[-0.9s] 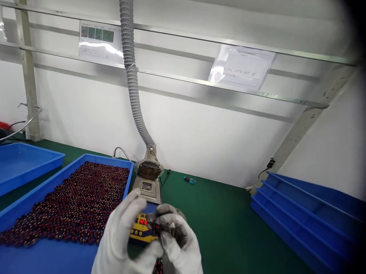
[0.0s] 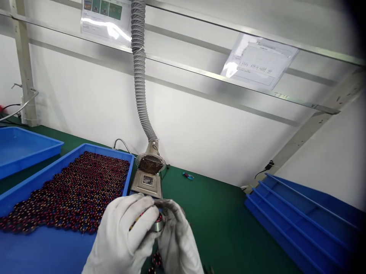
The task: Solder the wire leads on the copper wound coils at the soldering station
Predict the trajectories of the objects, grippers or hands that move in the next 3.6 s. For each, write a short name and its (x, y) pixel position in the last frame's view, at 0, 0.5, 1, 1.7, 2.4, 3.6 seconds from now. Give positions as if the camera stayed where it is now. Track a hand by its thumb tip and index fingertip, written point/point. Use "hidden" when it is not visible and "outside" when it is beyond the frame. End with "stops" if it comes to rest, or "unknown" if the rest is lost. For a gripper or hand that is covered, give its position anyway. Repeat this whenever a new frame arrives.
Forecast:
copper wound coil with metal ring: (157, 223) (151, 218) (147, 222) (152, 218) (148, 226) (148, 220)
left hand: (150, 222)/(157, 209) (139, 213)/(146, 216) (148, 228)/(158, 214) (132, 204)/(136, 205) (129, 209)/(133, 211) (145, 210)/(145, 202)
right hand: (177, 220)/(169, 203) (150, 224)/(150, 208) (155, 221)/(150, 207) (159, 214)/(151, 206) (152, 221)/(151, 211) (144, 227)/(157, 233)

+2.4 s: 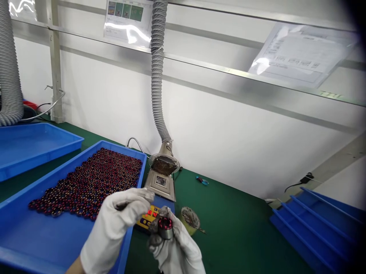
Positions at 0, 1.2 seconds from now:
left hand: (148, 208)/(153, 211) (164, 212)/(163, 203)
right hand: (171, 224)/(169, 213) (161, 229)/(176, 237)

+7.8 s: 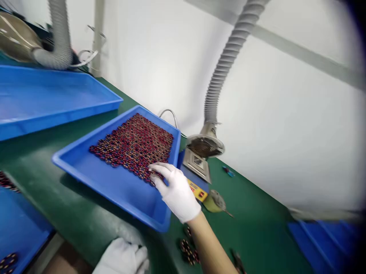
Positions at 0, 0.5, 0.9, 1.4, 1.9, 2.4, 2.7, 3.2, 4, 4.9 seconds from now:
copper wound coil with metal ring: hidden (194, 235) (225, 223) (294, 238) (280, 232) (264, 218) (262, 214) (230, 203) (264, 216) (263, 223)
right hand: (153, 177)/(149, 169) (191, 232)/(189, 231) (228, 225)/(224, 216) (314, 243)/(289, 215) (341, 244)/(312, 234) (268, 219)/(251, 199) (281, 223)/(257, 199) (242, 210)/(226, 193) (271, 220)/(249, 202) (268, 225)/(244, 202)

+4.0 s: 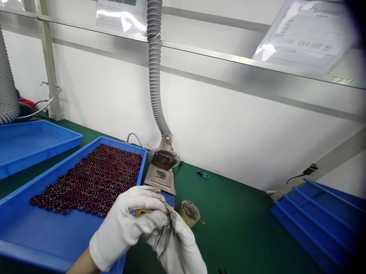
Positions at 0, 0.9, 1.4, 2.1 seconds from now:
copper wound coil with metal ring: (166, 214) (162, 221) (158, 221) (160, 215)
left hand: (161, 219)/(167, 214) (149, 216)/(158, 208) (161, 205)/(167, 203) (153, 203)/(153, 187)
right hand: (171, 216)/(162, 205) (168, 222)/(161, 206) (153, 218)/(159, 225) (156, 220)/(162, 227)

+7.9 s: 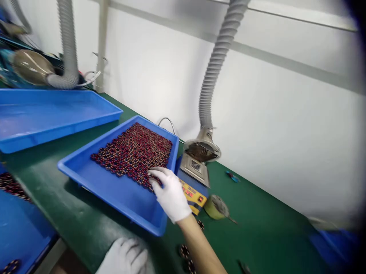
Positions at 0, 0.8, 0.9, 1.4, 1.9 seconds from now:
copper wound coil with metal ring: hidden (232, 231) (242, 228) (280, 242) (251, 218)
left hand: (141, 258)/(146, 253) (195, 265)/(200, 244) (220, 239)/(219, 201) (276, 239)/(299, 236) (244, 214)/(266, 208)
right hand: (152, 179)/(147, 173) (243, 239)/(232, 223) (264, 243)/(247, 218) (304, 250)/(282, 239) (249, 218)/(237, 200)

